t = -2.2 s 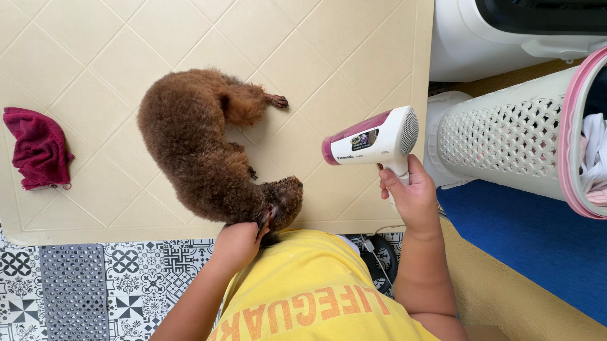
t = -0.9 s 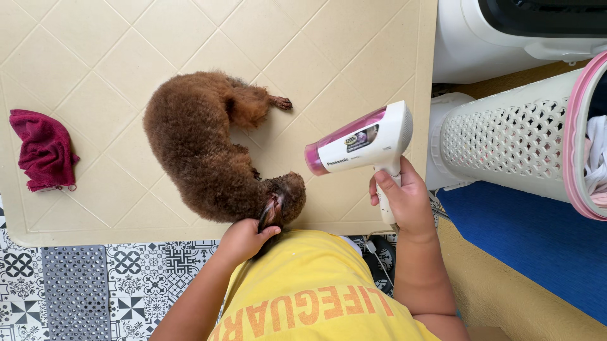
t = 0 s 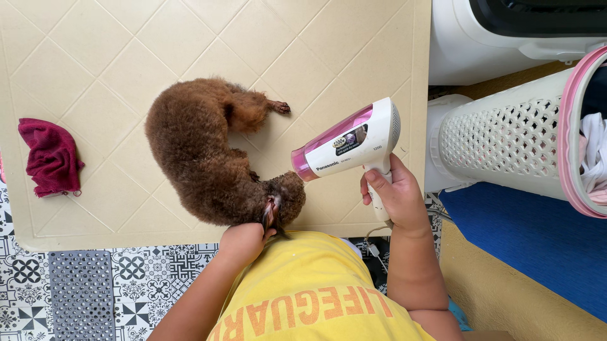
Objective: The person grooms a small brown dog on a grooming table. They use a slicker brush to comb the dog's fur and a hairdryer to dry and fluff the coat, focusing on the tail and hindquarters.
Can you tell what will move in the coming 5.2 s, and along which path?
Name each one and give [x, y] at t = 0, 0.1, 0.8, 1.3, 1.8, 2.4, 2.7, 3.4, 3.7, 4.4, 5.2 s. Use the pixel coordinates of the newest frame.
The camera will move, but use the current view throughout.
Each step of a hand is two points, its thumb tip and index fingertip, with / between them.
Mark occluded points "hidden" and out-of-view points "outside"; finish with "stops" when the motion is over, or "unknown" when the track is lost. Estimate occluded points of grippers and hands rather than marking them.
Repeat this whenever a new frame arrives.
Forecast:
white and pink hairdryer: [356, 144] [350, 146] [390, 141] [385, 149] [377, 160] [400, 185] [392, 192] [379, 196] [377, 199] [364, 200] [354, 186]
left hand: [276, 233]/[255, 246] [275, 233]/[255, 244] [285, 233]/[274, 228] [288, 204]/[281, 189] [294, 191]/[282, 180] [289, 178]/[283, 171] [281, 166]/[270, 157] [256, 144]/[256, 129] [280, 132]/[282, 127] [252, 172]/[249, 158] [282, 149]/[284, 144]
right hand: [368, 170]/[366, 161] [361, 173]/[360, 162] [398, 170]/[389, 165] [390, 177]/[381, 173] [383, 189]/[383, 177] [400, 215]/[400, 203] [393, 224]/[396, 213] [369, 230]/[372, 216] [371, 232]/[372, 215] [363, 234]/[365, 215] [356, 211]/[359, 203]

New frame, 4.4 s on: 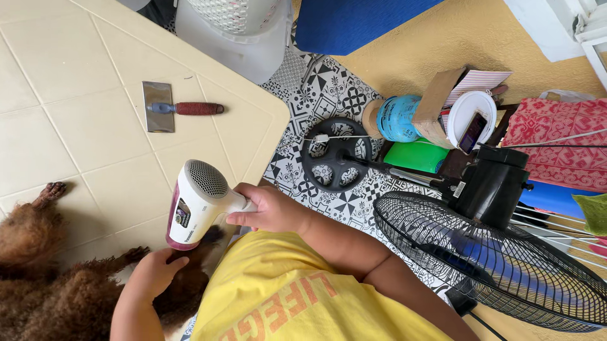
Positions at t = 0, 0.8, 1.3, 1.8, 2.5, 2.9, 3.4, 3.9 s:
white and pink hairdryer: [199, 204] [203, 195] [206, 189] [213, 181] [204, 173] [195, 179] [191, 185] [192, 199]
left hand: [184, 262]/[175, 255] [156, 236]/[156, 230] [212, 244]/[218, 239] [228, 261]/[214, 258] [147, 313]/[142, 309] [249, 300]/[248, 300] [214, 314]/[206, 309] [183, 317]/[171, 312]
right hand: [230, 220]/[226, 203] [225, 205]/[224, 195] [229, 201]/[228, 191] [235, 193]/[231, 182] [226, 180]/[229, 181] [217, 182]/[216, 180] [212, 186]/[215, 186] [214, 206]/[210, 199]

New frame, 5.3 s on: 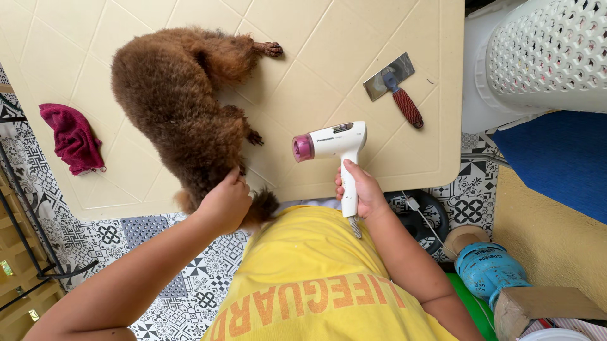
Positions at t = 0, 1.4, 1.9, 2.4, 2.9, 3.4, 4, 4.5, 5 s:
white and pink hairdryer: [338, 143] [350, 142] [357, 145] [341, 155] [338, 138] [342, 141] [328, 137] [340, 133] [334, 146]
left hand: [241, 210]/[238, 199] [241, 199]/[239, 182] [229, 146]/[213, 122] [225, 154]/[230, 149] [236, 197]/[228, 180] [225, 170]/[216, 166] [223, 185]/[225, 174] [231, 202]/[224, 201] [244, 147]/[237, 123]
right hand: [347, 161]/[341, 171] [352, 168]/[352, 166] [351, 176]/[353, 164] [342, 184]/[344, 168] [349, 163]/[345, 167] [350, 169]/[348, 166] [340, 164]/[338, 161] [345, 160]/[344, 156] [337, 177]/[340, 162]

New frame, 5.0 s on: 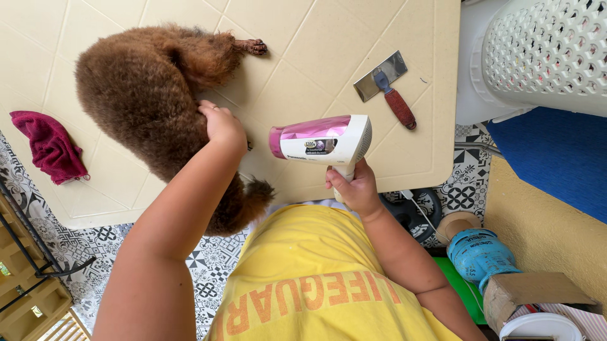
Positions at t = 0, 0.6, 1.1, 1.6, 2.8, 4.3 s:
white and pink hairdryer: [327, 142] [360, 134] [337, 108] [365, 105] [346, 105] [330, 107]
left hand: [234, 143]/[225, 118] [231, 183]/[219, 158] [239, 163]/[222, 131] [242, 191]/[230, 191] [261, 147]/[244, 126] [204, 167]/[218, 156]
right hand: [331, 174]/[334, 158] [354, 166]/[359, 155] [337, 142]/[338, 135] [367, 138]/[367, 132] [357, 134]/[355, 126] [343, 136]/[342, 115]

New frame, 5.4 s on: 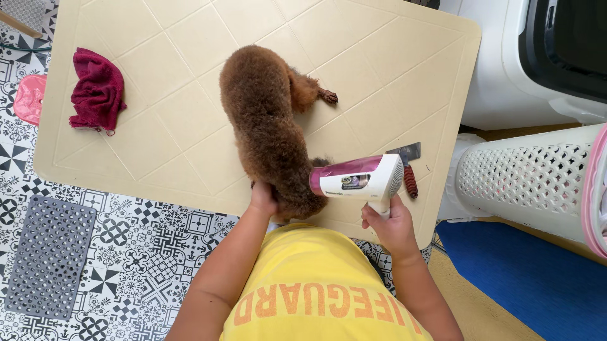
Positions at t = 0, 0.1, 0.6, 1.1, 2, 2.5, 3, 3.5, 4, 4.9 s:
white and pink hairdryer: [363, 180] [346, 196] [308, 203] [318, 190] [211, 218] [192, 239] [191, 167] [180, 137] [173, 138] [173, 138]
slicker brush with red handle: [406, 163] [406, 163] [406, 163] [406, 163] [406, 163] [393, 172] [366, 203] [341, 242] [332, 251] [259, 188]
left hand: [270, 163]/[286, 156] [267, 170]/[282, 164] [274, 228]/[272, 216] [243, 198]/[244, 196] [255, 240]/[244, 227] [218, 254]/[214, 255] [183, 185]/[183, 173] [179, 157]/[170, 136] [298, 182]/[297, 171] [237, 213]/[228, 207]
right hand: [365, 209]/[369, 193] [351, 222]/[357, 202] [326, 227]/[333, 207] [330, 218]/[335, 199] [354, 189]/[358, 174] [386, 179]/[400, 169] [350, 203]/[354, 198] [329, 242]/[337, 237] [318, 255]/[324, 248] [271, 201]/[254, 192]

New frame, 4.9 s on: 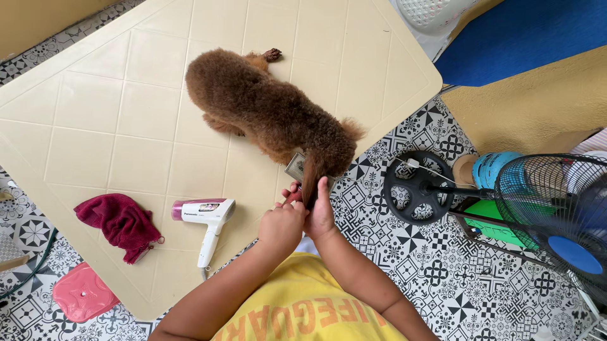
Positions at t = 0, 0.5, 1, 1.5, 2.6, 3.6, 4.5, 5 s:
white and pink hairdryer: [207, 214] [200, 211] [192, 207] [249, 189] [267, 228] [255, 254] [162, 223] [181, 201]
slicker brush with red handle: [300, 178] [296, 178] [301, 187] [310, 196] [308, 232] [296, 249] [296, 228] [300, 214]
left hand: [303, 213]/[293, 216] [230, 231]/[204, 229] [207, 234]/[200, 230] [248, 229]/[248, 217] [267, 266]/[268, 255] [256, 293]/[257, 283] [175, 253]/[169, 244] [190, 228]/[174, 213]
right hand: [316, 179]/[298, 187] [311, 172]/[298, 183] [307, 181]/[297, 184] [291, 195]/[289, 187] [281, 243]/[284, 232] [272, 262]/[280, 264] [290, 243]/[296, 222] [284, 227]/[306, 213]

